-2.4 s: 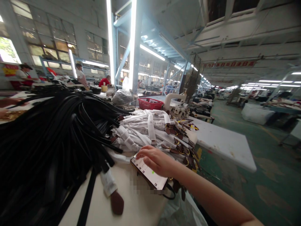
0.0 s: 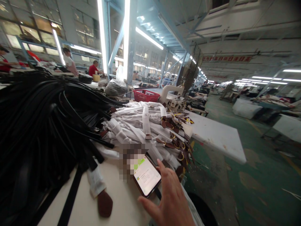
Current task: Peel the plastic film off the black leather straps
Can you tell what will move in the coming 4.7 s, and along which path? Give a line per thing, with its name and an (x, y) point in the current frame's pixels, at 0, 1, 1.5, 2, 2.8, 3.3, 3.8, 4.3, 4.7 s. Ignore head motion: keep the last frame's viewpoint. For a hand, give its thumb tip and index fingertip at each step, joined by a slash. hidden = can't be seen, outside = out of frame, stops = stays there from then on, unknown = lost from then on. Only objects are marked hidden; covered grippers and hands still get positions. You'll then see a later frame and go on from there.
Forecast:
right hand: (142, 197)/(160, 163) outside/(129, 200) unknown

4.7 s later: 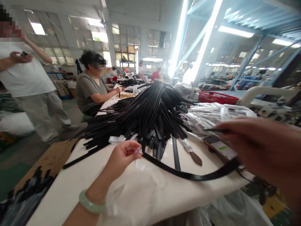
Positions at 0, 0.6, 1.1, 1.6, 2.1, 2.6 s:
black leather strap: (165, 134) (173, 132) (179, 133) (181, 135) stops
clear plastic film sleeve: (138, 157) (130, 155) (132, 156) (137, 160) (135, 166) (137, 164)
left hand: (143, 155)/(139, 147) (135, 149)/(132, 147) (136, 149)/(133, 146) (139, 152)/(140, 150) (142, 158)/(141, 154) (143, 154)/(143, 145)

